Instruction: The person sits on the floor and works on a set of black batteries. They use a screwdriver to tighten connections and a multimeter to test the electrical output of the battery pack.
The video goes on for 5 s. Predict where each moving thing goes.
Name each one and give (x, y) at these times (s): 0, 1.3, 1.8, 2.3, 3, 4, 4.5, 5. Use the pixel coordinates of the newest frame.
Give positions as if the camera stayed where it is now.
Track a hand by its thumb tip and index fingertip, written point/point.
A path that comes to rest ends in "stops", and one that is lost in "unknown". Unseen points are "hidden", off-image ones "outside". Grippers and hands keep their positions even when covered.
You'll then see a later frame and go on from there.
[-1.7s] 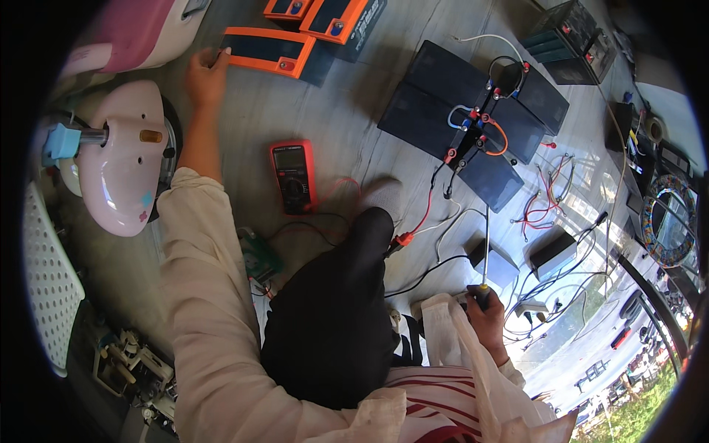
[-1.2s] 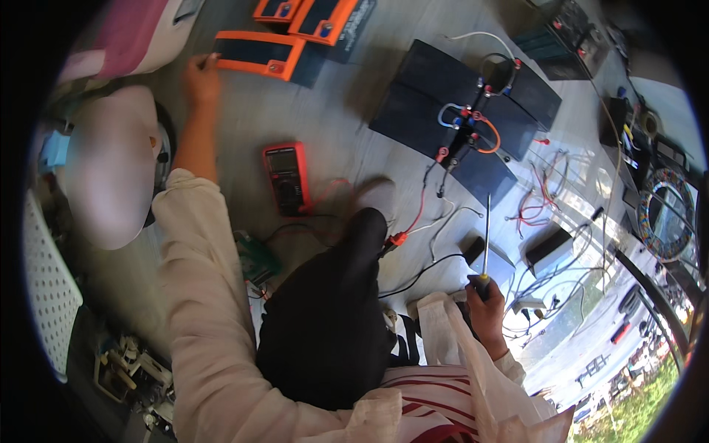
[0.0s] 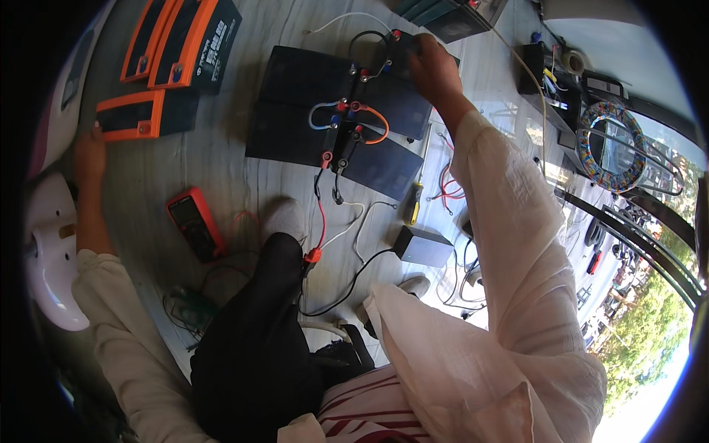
yellow and black screwdriver: (419, 186) (494, 159) (450, 34) (451, 34) (446, 17) (441, 9) (442, 9) (450, 11)
left hand: (97, 127)/(94, 135) (97, 130)/(92, 140) (96, 131)/(92, 142) (96, 131)/(92, 141) (222, 68)/(223, 47) (288, 126)/(306, 72) (297, 69)/(298, 40) (328, 29)/(321, 29)
right hand: (409, 52)/(416, 41) (516, 176)/(525, 173) (484, 34)/(508, 35) (482, 30)/(511, 31) outside/(499, 6) outside outside outside

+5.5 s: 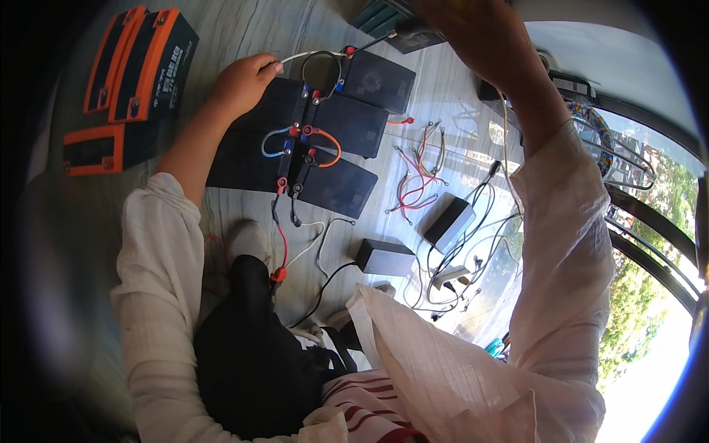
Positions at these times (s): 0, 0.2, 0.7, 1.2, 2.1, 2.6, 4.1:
right hand: (427, 8)/outside (433, 15)/outside (433, 17)/(446, 5) (425, 8)/outside (422, 8)/(443, 2) (428, 20)/(446, 4) (424, 28)/(430, 3)

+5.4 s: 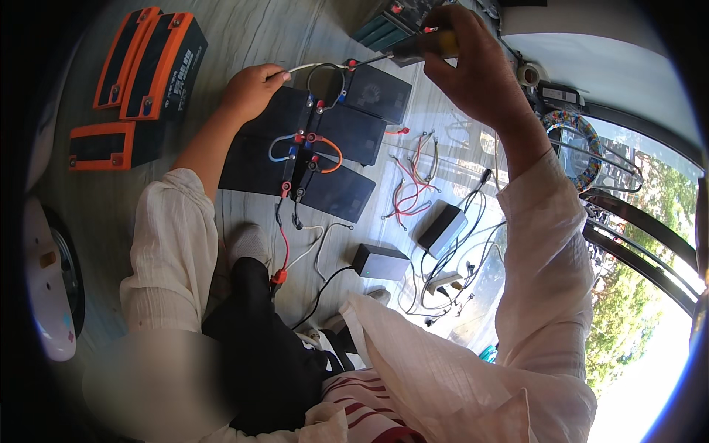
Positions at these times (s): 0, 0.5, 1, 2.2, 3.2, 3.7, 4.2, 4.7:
short white jumper wire: (311, 64) (310, 65) (311, 65) (296, 41) stops
left hand: (288, 76)/(283, 76) (288, 76)/(283, 76) (288, 75)/(284, 75) (273, 61)/(272, 68) stops
right hand: (422, 40)/(434, 16) (428, 44)/(437, 26) (431, 54)/(431, 28) (444, 62)/(446, 45) (434, 36)/(450, 19) (427, 30)/(450, 18) (423, 27)/(441, 19) (429, 32)/(443, 23)

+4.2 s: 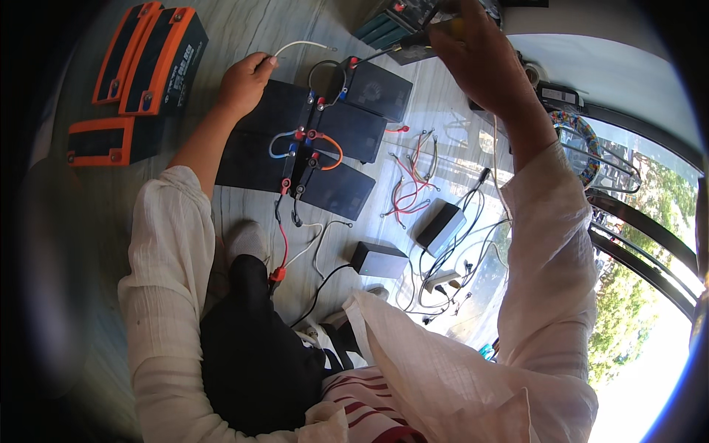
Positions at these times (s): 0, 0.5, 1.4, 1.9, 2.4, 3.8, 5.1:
short white jumper wire: (299, 42) (299, 43) (368, 175) (377, 229) (361, 204) stops
left hand: (273, 59)/(272, 67) (274, 60)/(274, 67) (337, 187)/(343, 190) (359, 246)/(363, 231) (335, 219)/(334, 212) (321, 221)/(321, 220) (268, 252)/(269, 252)
right hand: (427, 26)/(445, 18) (433, 31)/(446, 22) (426, 27)/(437, 17) (427, 32)/(442, 18) (435, 31)/(447, 22) (447, 40)/(435, 21) (405, 29)/(419, 58)

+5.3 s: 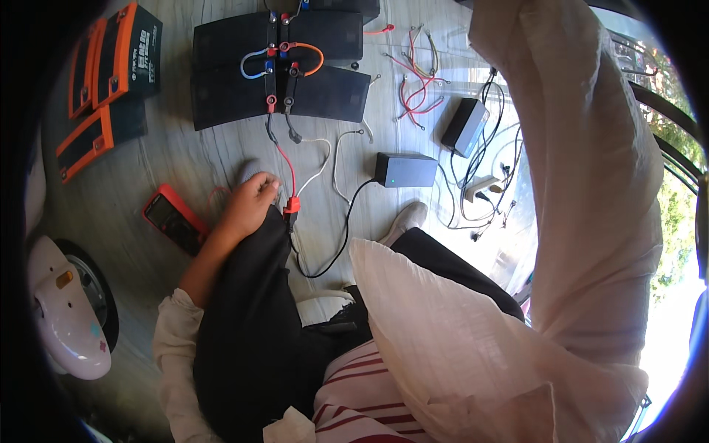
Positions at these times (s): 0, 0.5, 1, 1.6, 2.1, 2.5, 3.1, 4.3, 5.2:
yellow and black screwdriver: hidden hidden hidden (397, 224) (407, 211) stops
short white jumper wire: (366, 111) (366, 111) (366, 111) (366, 111) (366, 111) (368, 86) (421, 75) hidden hidden
short white jumper wire: (336, 161) (336, 161) (336, 161) (336, 161) (367, 122) (363, 77) hidden hidden hidden
bunch of red and white jumper wires: (417, 78) (417, 78) (417, 78) (417, 78) (417, 78) (417, 78) (419, 78) (411, 50) (428, 47)
left hand: (276, 184)/(278, 186) (275, 182)/(276, 183) (266, 184)/(267, 187) (252, 189)/(255, 190) (234, 198)/(238, 198) (239, 189)/(242, 190) (243, 179)/(246, 181) (239, 185)/(241, 185) (240, 183)/(241, 185)

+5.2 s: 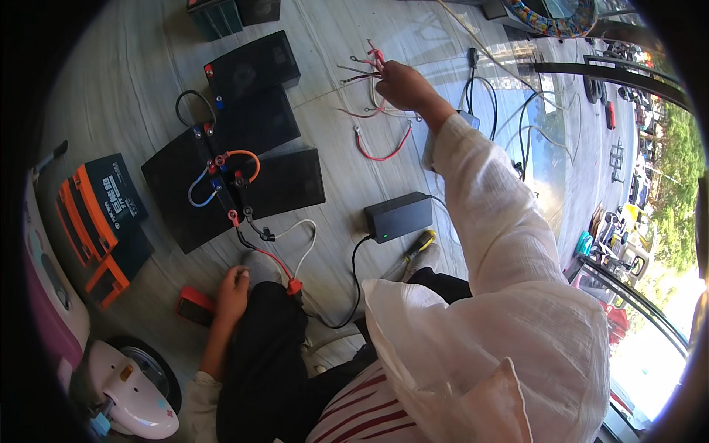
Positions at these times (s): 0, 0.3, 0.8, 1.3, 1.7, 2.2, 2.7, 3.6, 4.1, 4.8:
bunch of red and white jumper wires: (377, 73) (432, 42) (384, 94) (373, 141) (388, 70) (371, 89) outside hidden hidden (551, 431)
left hand: (246, 272)/(248, 271) (245, 274)/(247, 272) (246, 275)/(247, 274) (246, 274)/(249, 272) (243, 276)/(244, 275) (244, 274)/(245, 273) (244, 274)/(245, 272) (250, 342)/(247, 336) (263, 364)/(262, 361) (270, 365)/(270, 364)
right hand: (380, 85)/(384, 78) (432, 59)/(437, 56) (394, 105)/(396, 102) (374, 158)/(377, 151) (376, 101)/(390, 94) (370, 114)/(378, 107) outside outside unknown

